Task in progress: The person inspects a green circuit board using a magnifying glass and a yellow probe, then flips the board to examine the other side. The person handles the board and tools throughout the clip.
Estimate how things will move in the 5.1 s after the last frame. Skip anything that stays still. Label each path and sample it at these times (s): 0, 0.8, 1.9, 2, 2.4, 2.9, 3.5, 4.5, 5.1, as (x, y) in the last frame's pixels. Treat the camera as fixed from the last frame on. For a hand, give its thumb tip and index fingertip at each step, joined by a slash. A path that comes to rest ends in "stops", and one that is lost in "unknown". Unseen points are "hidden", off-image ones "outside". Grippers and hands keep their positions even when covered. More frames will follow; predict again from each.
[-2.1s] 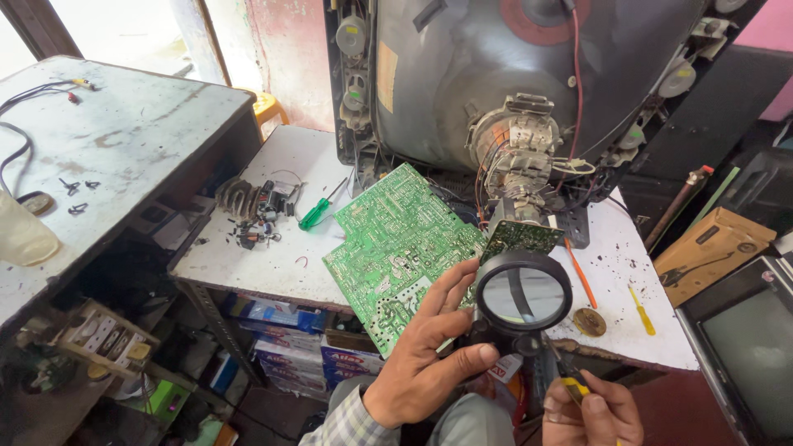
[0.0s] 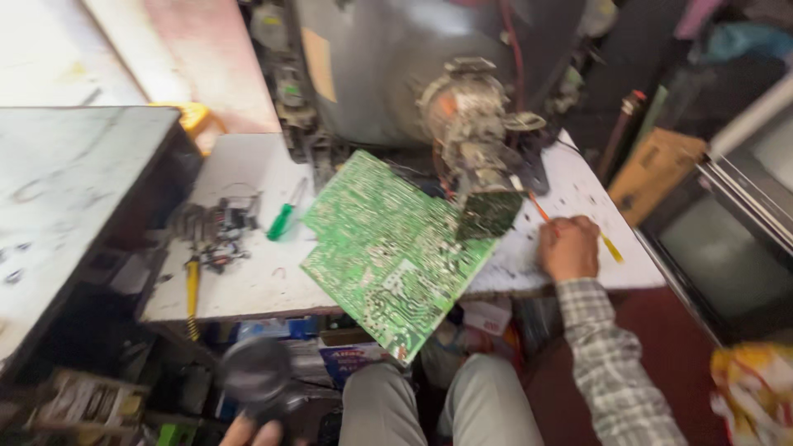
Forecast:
black magnifying glass: hidden (482, 269) (489, 271) (490, 273) (492, 271) (491, 268) (488, 265) (516, 279) (518, 287)
orange toothbrush: (539, 208) (537, 251) (499, 247) (537, 231) (539, 233) (536, 221) hidden (498, 343) (482, 365)
right hand: (539, 224)/(547, 224) (549, 257)/(547, 236) (530, 259)/(529, 244) (532, 255)/(531, 241) (535, 253)/(537, 243) (533, 246)/(534, 234) (534, 258)/(527, 239) (497, 345)/(495, 333) (506, 344)/(505, 332)

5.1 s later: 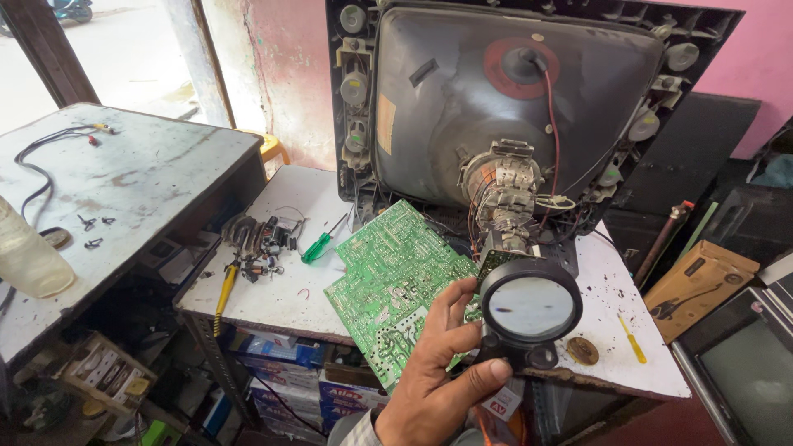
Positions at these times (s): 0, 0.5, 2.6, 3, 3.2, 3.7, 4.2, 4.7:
black magnifying glass: (525, 321) (355, 361) (189, 193) (148, 192) (150, 200) stops
orange toothbrush: (484, 430) (588, 422) hidden (587, 312) stops
large green and brown circuit board: (396, 282) (396, 282) (396, 282) (396, 282) (396, 282) (396, 291) (402, 323) (463, 311)
left hand: (500, 371)/(507, 338) (355, 396)/(372, 386) (185, 217)/(164, 210) (174, 200)/(136, 192) (287, 211)/(282, 198) (367, 188)/(352, 214) (314, 216)/(306, 262) (328, 272)/(353, 276)
right hand: (514, 417)/(515, 405) outside/(595, 439) unknown

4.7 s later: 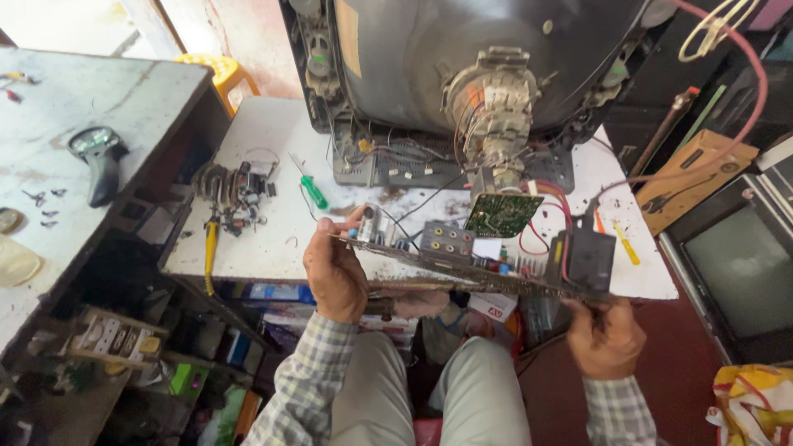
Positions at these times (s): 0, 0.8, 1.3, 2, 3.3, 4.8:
large green and brown circuit board: (471, 260) (449, 251) (439, 239) (437, 241) (458, 222) (456, 216)
left hand: (317, 226)/(345, 227) (377, 272)/(389, 253) (370, 265)/(369, 252) (395, 188)/(380, 182) (389, 233)/(367, 185) (391, 226)/(366, 190)
right hand: (576, 300)/(591, 294) (548, 299)/(537, 277) (565, 288)/(555, 265) (499, 325)/(547, 256) (540, 280)/(541, 231) (522, 170)/(523, 168)

